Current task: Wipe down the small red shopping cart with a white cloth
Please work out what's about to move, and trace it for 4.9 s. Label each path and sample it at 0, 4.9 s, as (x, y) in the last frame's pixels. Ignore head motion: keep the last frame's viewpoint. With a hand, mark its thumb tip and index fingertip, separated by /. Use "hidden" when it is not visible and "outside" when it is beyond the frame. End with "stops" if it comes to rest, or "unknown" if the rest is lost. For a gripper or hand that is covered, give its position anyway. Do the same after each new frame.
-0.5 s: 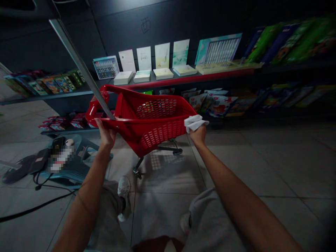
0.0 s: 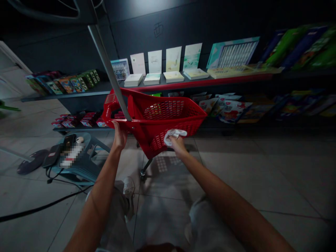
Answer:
small red shopping cart: (159, 122) (144, 126)
left hand: (113, 118)/(132, 120) (141, 136)/(125, 129)

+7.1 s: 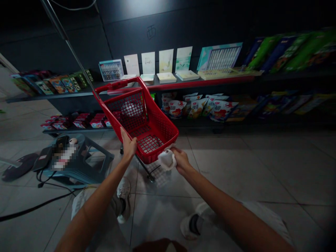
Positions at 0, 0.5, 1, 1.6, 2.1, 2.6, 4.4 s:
small red shopping cart: (142, 125) (141, 124) (142, 126) (149, 131) (154, 137) (154, 139) (158, 145)
white cloth: (166, 160) (152, 176) (181, 135) (178, 137) (178, 144) (160, 131) (160, 127)
left hand: (135, 139)/(122, 127) (135, 139)/(121, 127) (135, 141)/(120, 127) (132, 142)/(126, 126) (134, 130)/(129, 121) (133, 133)/(130, 122) (137, 140)/(134, 128)
right hand: (171, 147)/(170, 148) (152, 165)/(152, 164) (186, 131)/(185, 128) (180, 131)/(178, 129) (178, 150)/(177, 132) (164, 132)/(159, 126) (163, 120)/(163, 118)

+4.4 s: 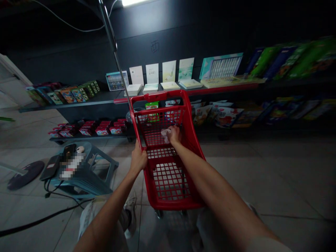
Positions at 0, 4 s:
white cloth: (166, 134) (155, 182)
right hand: (170, 128)/(169, 126) (149, 176)/(152, 176)

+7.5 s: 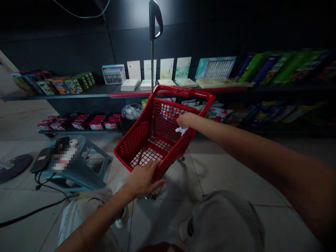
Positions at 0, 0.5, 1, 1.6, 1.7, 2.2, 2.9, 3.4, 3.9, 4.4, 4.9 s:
small red shopping cart: (159, 134) (170, 136) (169, 135) (169, 127) (168, 126) (166, 124) (167, 124) (166, 124) stops
white cloth: hidden (157, 159) (166, 148) (177, 135) (155, 145) (187, 130) (144, 160) (175, 141) (163, 151) (166, 149) (195, 134)
left hand: (161, 175)/(158, 163) (159, 171)/(152, 170) (151, 163)/(145, 164) (153, 146)/(149, 152) (152, 146)/(148, 152) (147, 144)/(142, 150) stops

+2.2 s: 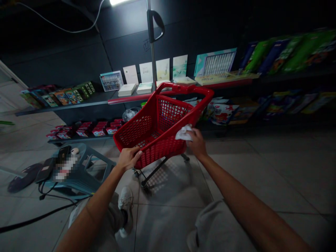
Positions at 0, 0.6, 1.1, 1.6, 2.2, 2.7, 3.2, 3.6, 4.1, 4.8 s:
white cloth: (184, 133) (141, 167) (173, 145) (161, 156) (164, 155) (194, 136) (151, 162) (146, 165) (190, 135) (192, 136)
left hand: (141, 151)/(137, 157) (142, 151)/(137, 157) (140, 150)/(136, 157) (143, 152)/(138, 158) (139, 151)/(135, 158) (141, 153)/(136, 159) (142, 153)/(137, 158) (141, 154)/(136, 157) (139, 154)/(139, 146) (137, 144)/(133, 151)
right hand: (188, 140)/(184, 135) (141, 174)/(138, 164) (173, 139)/(174, 138) (160, 158)/(160, 156) (166, 151)/(167, 150) (197, 136)/(200, 133) (149, 168)/(149, 163) (149, 165)/(147, 161) (192, 134)/(195, 130) (195, 136)/(198, 133)

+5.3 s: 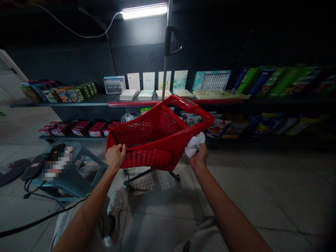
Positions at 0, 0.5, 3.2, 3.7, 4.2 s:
small red shopping cart: (155, 140) (154, 139) (148, 143) stops
left hand: (124, 145)/(123, 151) (144, 150)/(142, 145) (145, 163)/(142, 158) (144, 163)/(142, 157) (142, 161)/(140, 153)

